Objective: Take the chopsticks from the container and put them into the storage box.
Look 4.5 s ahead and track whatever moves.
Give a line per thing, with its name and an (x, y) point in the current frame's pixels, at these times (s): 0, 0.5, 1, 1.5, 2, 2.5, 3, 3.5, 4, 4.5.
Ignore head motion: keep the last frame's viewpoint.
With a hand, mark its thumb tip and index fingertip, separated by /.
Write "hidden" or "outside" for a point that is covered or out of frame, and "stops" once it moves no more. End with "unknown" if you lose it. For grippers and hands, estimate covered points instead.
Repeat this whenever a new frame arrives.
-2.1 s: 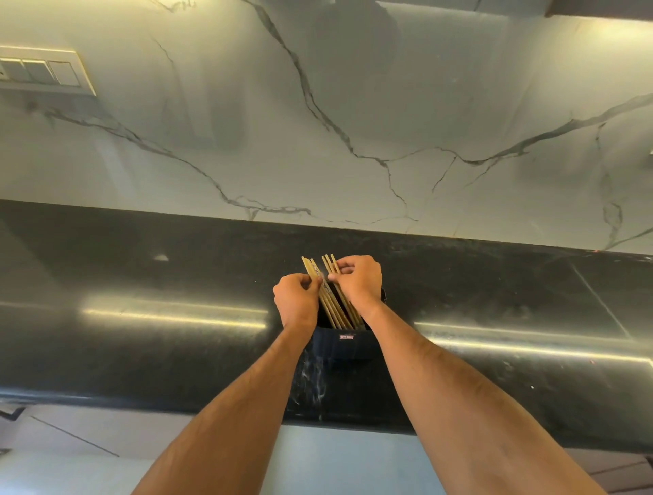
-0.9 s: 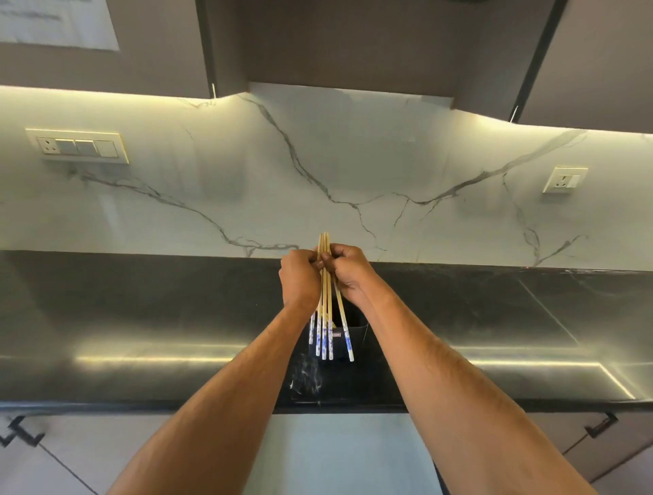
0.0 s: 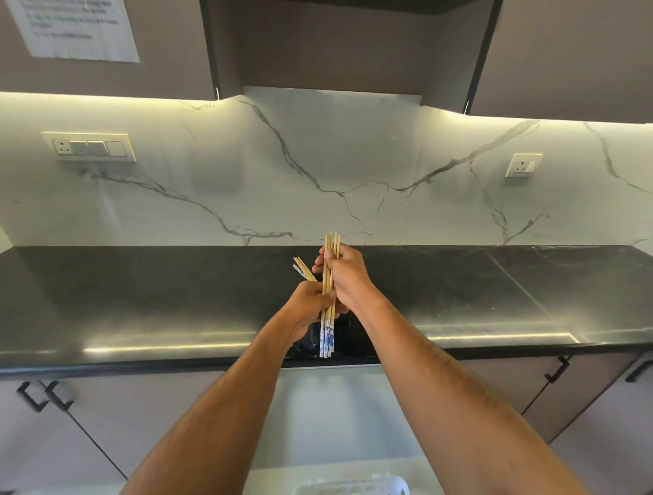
bunch of wooden chopsticks with blue-patterned ends: (330, 296) (309, 282) (325, 320) (345, 341) (336, 346) (354, 407) (356, 487) outside stops
left hand: (334, 295)/(339, 300) (318, 284)/(325, 282) (350, 328)/(340, 311) (345, 348)/(348, 332) (346, 353)/(346, 342) (340, 413)/(343, 413) outside/(343, 488) outside outside outside
right hand: (330, 252)/(321, 253) (319, 316)/(319, 315) (360, 330)/(361, 328) (404, 291)/(374, 314) (367, 349)/(363, 341) (375, 411)/(372, 412) (381, 491)/(369, 484) outside/(368, 494) outside outside

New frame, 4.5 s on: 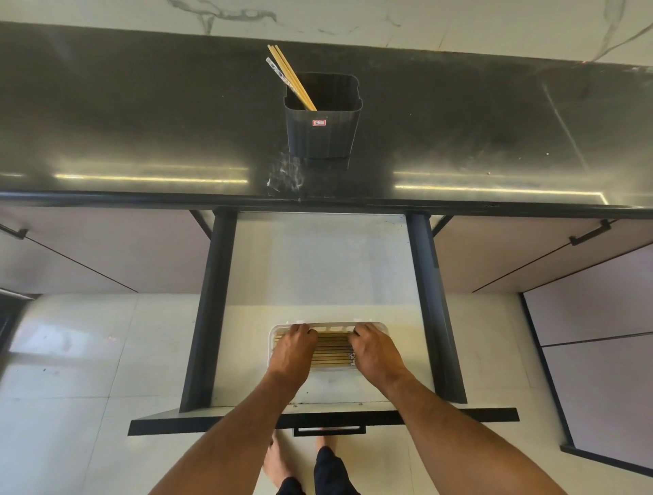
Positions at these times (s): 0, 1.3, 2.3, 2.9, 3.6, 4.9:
small bunch of wooden chopsticks with blue-patterned ends: (297, 85) (297, 85) (297, 85) (297, 83) (295, 59) (290, 154)
left hand: (301, 349)/(312, 339) (264, 326)/(278, 338) (251, 187)/(254, 193) (269, 67)/(270, 67) (284, 51)/(282, 39) (274, 138)/(295, 134)
right hand: (356, 347)/(350, 340) (390, 321)/(381, 338) (369, 194)/(373, 207) (312, 81)/(321, 66) (300, 70)/(297, 76) (299, 165)/(266, 148)

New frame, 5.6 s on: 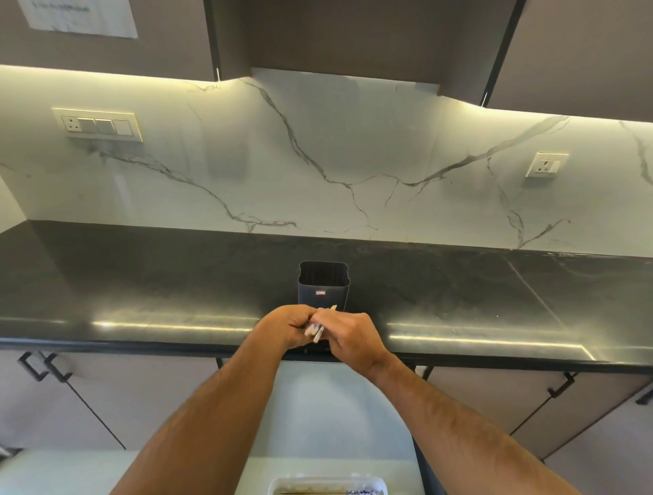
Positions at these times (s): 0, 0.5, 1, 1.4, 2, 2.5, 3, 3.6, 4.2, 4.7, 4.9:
small bunch of wooden chopsticks with blue-patterned ends: (320, 325) (337, 308) (335, 317) (333, 324) (325, 364) (331, 445) (326, 494) outside outside outside hidden
left hand: (323, 316)/(330, 324) (338, 316)/(348, 322) (340, 321)/(347, 328) (339, 328)/(346, 333) (312, 371)/(308, 375) (304, 448)/(310, 452) outside outside/(294, 481) outside outside (288, 482)/(290, 468)
right hand: (317, 323)/(314, 317) (339, 292)/(354, 267) (342, 291)/(354, 260) (342, 291)/(352, 265) (339, 364)/(337, 329) (362, 448)/(356, 454) outside outside outside outside (372, 473)/(373, 470)

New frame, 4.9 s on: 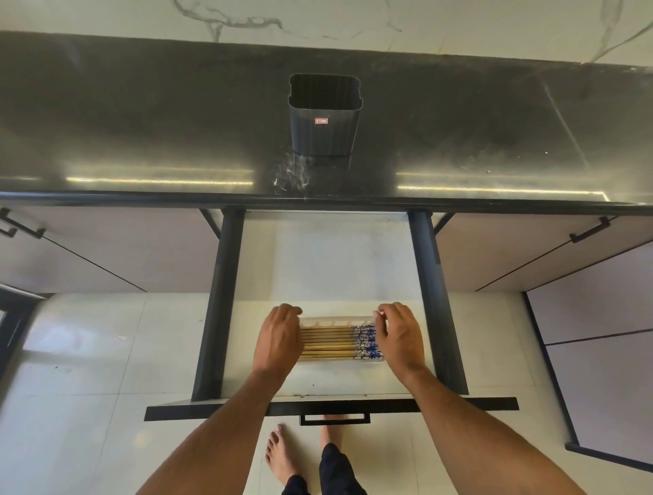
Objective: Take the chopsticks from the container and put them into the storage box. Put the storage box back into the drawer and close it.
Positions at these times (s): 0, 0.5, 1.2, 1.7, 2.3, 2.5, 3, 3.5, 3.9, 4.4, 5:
white plastic storage box: (336, 340) (330, 342) (328, 342) (330, 342) (330, 342) (330, 342) (330, 342) (330, 334) (329, 296) (327, 252) hidden
kitchen drawer with black rails and handle: (330, 306) (330, 306) (330, 306) (330, 306) (330, 306) (330, 306) (330, 313) (329, 305) (328, 284) (326, 258) (324, 232)
left hand: (294, 323)/(295, 312) (274, 317)/(284, 333) (272, 320)/(282, 336) (289, 320)/(282, 307) (311, 426)/(304, 399) (306, 459)/(302, 429) (322, 453)/(324, 426) (322, 435)/(332, 411) (325, 390)/(331, 364) (324, 319)/(329, 307) (324, 270)/(328, 248)
right hand: (379, 315)/(380, 312) (386, 318)/(382, 331) (381, 318)/(379, 329) (363, 319)/(374, 311) (362, 415)/(372, 384) (359, 452)/(370, 414) (353, 457)/(346, 430) (351, 445)/(344, 415) (351, 390)/(344, 365) (346, 321)/(342, 307) (339, 265)/(338, 244)

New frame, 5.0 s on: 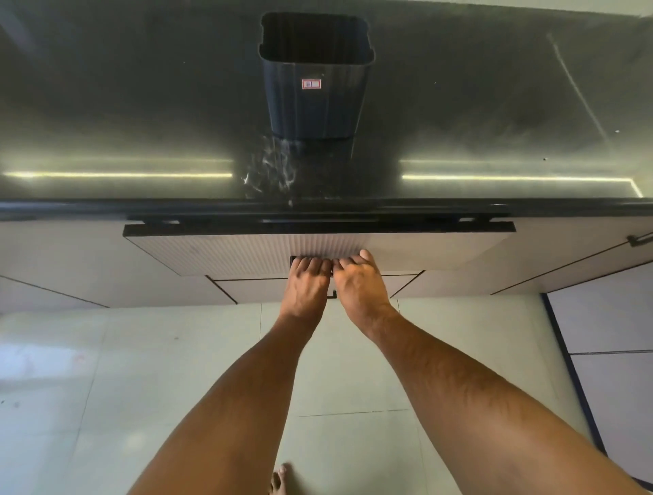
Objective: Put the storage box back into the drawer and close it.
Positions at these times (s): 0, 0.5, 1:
left hand: (321, 294)/(325, 266) (319, 273)/(323, 245) (314, 262)/(321, 229)
right hand: (341, 288)/(338, 260) (338, 261)/(336, 232) (339, 266)/(333, 233)

